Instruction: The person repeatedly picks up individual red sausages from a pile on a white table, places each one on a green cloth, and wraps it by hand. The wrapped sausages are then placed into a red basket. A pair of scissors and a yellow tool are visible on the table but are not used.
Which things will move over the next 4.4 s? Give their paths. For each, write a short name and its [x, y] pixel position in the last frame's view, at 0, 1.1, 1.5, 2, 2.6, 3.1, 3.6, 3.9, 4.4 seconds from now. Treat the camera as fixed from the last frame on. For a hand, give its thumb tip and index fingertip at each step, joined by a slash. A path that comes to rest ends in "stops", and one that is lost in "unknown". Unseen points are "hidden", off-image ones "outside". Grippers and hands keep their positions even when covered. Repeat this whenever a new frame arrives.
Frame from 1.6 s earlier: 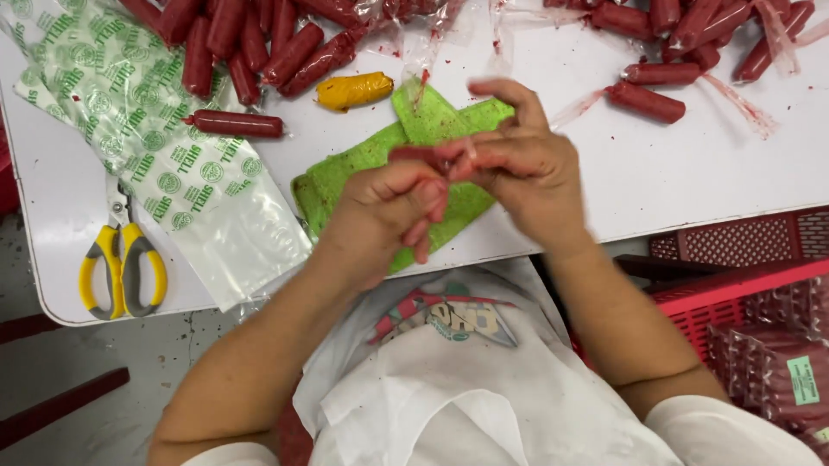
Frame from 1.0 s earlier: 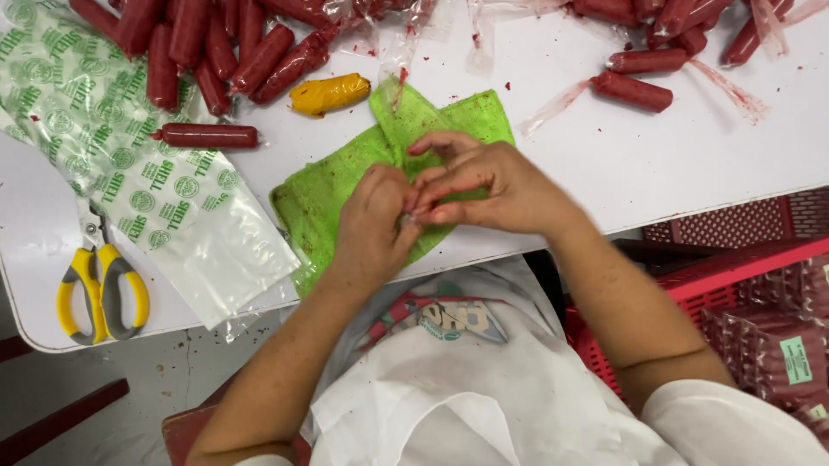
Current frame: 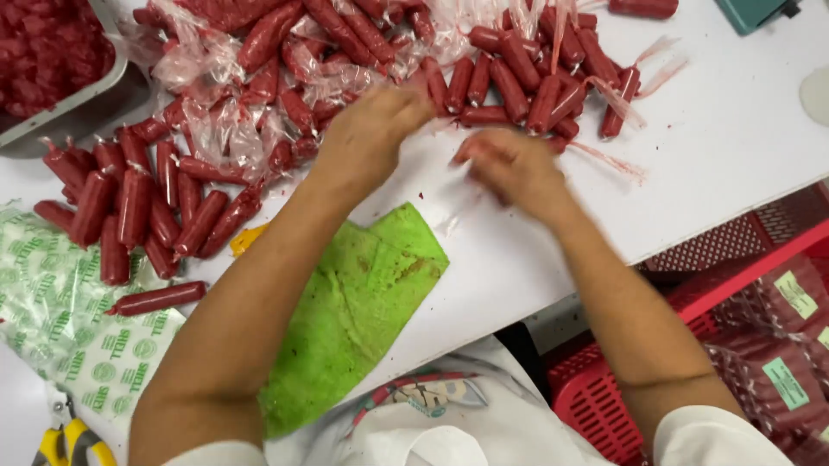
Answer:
red sausage in plastic casing: hidden [407, 234] [412, 278] [383, 309] [368, 338] [365, 436] [337, 333] [343, 333] [364, 310]
left hand: [410, 124]/[428, 119] [406, 223]/[397, 214] [432, 293]/[425, 259] [389, 323]/[403, 315] [366, 408]/[378, 411] [366, 408]/[365, 417] [328, 338]/[335, 329] [369, 365]/[334, 334] [363, 296]/[368, 295]
right hand: [466, 158]/[459, 156] [414, 237]/[399, 227] [463, 294]/[447, 270] [388, 309]/[379, 310] [364, 404]/[369, 404] [382, 437]/[382, 435] [353, 332]/[349, 334] [355, 341]/[341, 347] [362, 300]/[360, 277]

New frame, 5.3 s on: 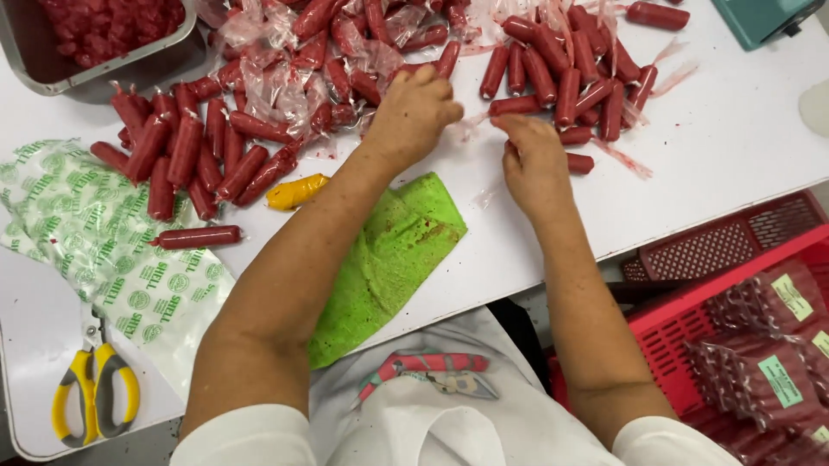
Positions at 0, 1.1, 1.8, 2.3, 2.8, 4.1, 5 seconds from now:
red sausage in plastic casing: hidden [405, 187] [412, 377] [362, 249] [401, 276] hidden hidden
red sausage in plastic casing: hidden hidden [363, 163] [363, 163] [363, 163] [379, 104] [385, 361]
left hand: [455, 126]/[457, 121] [383, 112]/[413, 146] [397, 396]/[399, 393] [394, 268]/[405, 283] [405, 307]/[375, 266] [374, 48]/[360, 74] [378, 370]/[389, 387]
right hand: [514, 149]/[497, 116] [415, 181]/[409, 184] [415, 387]/[409, 396] [379, 262]/[381, 258] [389, 287]/[384, 295] [482, 46]/outside [408, 368]/[395, 370]

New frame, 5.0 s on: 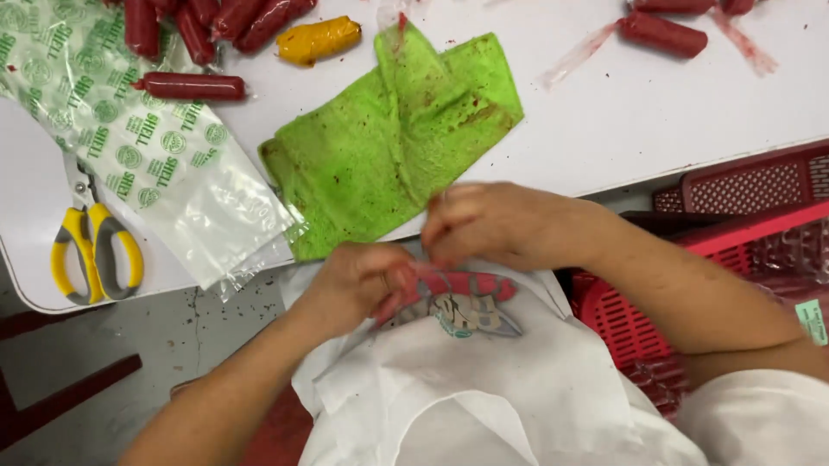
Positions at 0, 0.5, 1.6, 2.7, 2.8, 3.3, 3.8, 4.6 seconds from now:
red sausage in plastic casing: [429, 249] [399, 110] [512, 106] hidden hidden hidden hidden hidden
red sausage in plastic casing: hidden hidden hidden [476, 159] [459, 146] [437, 268] [439, 183] [403, 244]
left hand: [407, 263]/[416, 282] [428, 157]/[431, 174] [468, 32]/[466, 42] [359, 156]/[392, 148] [341, 204]/[387, 191] [399, 234]/[390, 244] [305, 244]/[340, 241] [417, 216]/[431, 214]
right hand: [447, 263]/[428, 264] [427, 142]/[418, 141] [477, 79]/[469, 95] [462, 161]/[457, 167] [432, 200]/[429, 196] [473, 268]/[437, 280] [415, 204]/[425, 214] [443, 208]/[438, 213]

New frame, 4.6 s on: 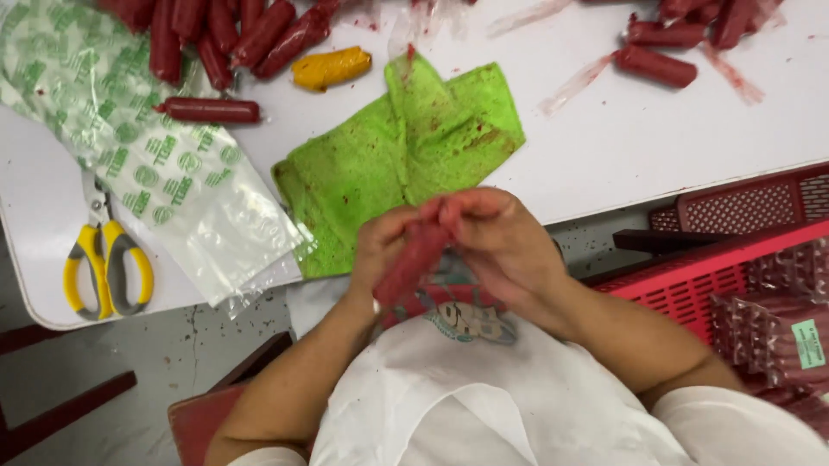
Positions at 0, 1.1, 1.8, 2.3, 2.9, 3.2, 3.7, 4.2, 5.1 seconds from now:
yellow tool: [330, 67] [330, 67] [330, 67] [330, 67] [330, 67] [340, 89] [425, 143] [404, 130] [381, 126]
red sausage in plastic casing: [412, 260] [481, 84] outside hidden hidden hidden hidden hidden hidden
red sausage in plastic casing: outside outside [485, 51] [462, 158] [474, 208] [473, 110] [468, 113] [471, 105] [434, 181]
left hand: [423, 233]/[436, 230] [449, 91]/[453, 93] outside [451, 127]/[453, 92] [400, 83]/[382, 29] [351, 114]/[342, 95] [430, 156]/[409, 152] [421, 138]/[395, 100] [415, 255]/[434, 263]
right hand: [449, 226]/[445, 230] [438, 117]/[459, 86] outside [450, 133]/[432, 132] [504, 182]/[504, 195] [520, 58]/[533, 69] [510, 61]/[524, 67] [512, 63]/[511, 46] [422, 243]/[411, 234]

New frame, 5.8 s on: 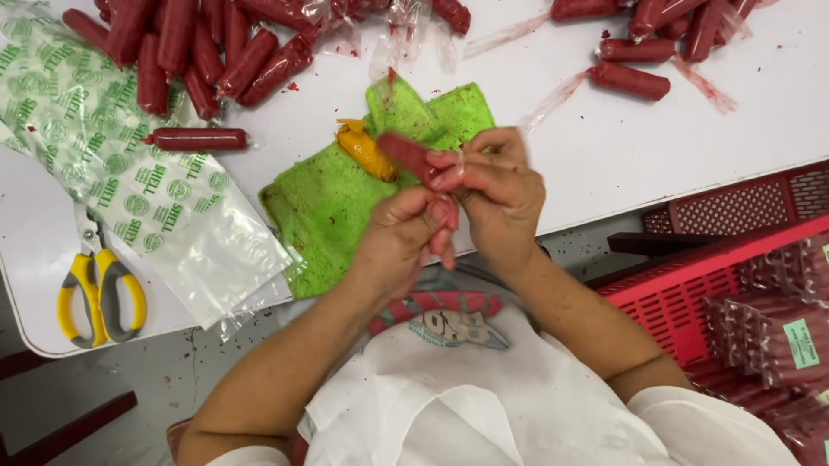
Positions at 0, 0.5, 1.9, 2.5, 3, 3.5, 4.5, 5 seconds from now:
red sausage in plastic casing: [411, 157] [446, 179] hidden hidden hidden hidden hidden hidden
red sausage in plastic casing: [449, 12] [449, 12] [471, 124] [456, 221] [435, 273] [419, 145] [474, 155] outside
left hand: [441, 206]/[448, 211] [466, 217]/[436, 189] [474, 125]/[486, 117] [429, 229]/[445, 246] [406, 312]/[427, 311] [433, 185]/[437, 180] [477, 113]/[481, 119] outside
right hand: [440, 185]/[439, 184] [450, 196]/[438, 198] [521, 106]/[515, 39] [462, 212]/[454, 229] [467, 303]/[439, 321] [458, 174]/[449, 175] [454, 142]/[450, 145] outside

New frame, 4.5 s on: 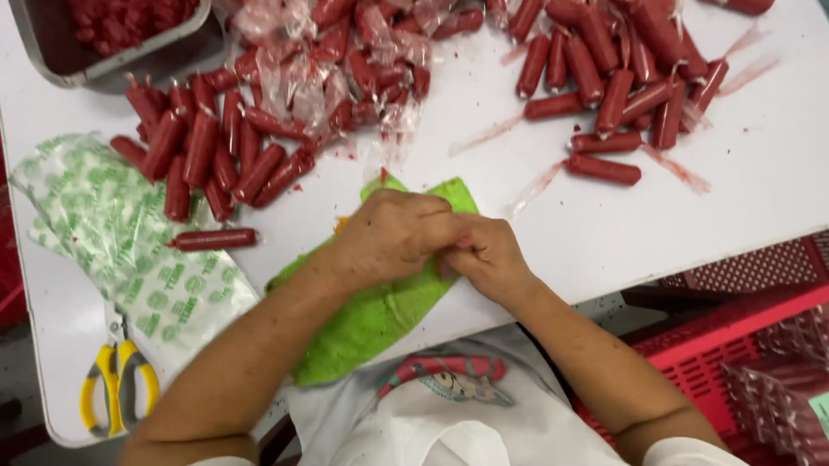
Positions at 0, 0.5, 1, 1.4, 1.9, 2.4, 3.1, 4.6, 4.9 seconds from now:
yellow tool: [342, 225] [342, 225] [342, 225] [342, 225] [342, 225] [342, 225] [397, 225] [296, 189] [296, 189]
red sausage in plastic casing: [452, 256] [597, 10] hidden hidden hidden hidden hidden hidden hidden
red sausage in plastic casing: hidden hidden [429, 244] [419, 326] [444, 439] [412, 241] [458, 212] [419, 255] [422, 226]
left hand: [453, 221]/[458, 222] [407, 23]/[412, 37] [441, 164]/[436, 191] [320, 360]/[365, 321] [414, 400]/[407, 397] [409, 279]/[412, 273] [388, 234]/[388, 220] [435, 272]/[404, 247] [405, 239]/[381, 207]
right hand: [437, 239]/[435, 240] [568, 28]/outside [444, 239]/[441, 256] [424, 314]/[414, 322] [467, 435]/[458, 439] [428, 269]/[422, 276] [492, 205]/[492, 194] [419, 252]/[404, 239] [396, 232]/[419, 200]

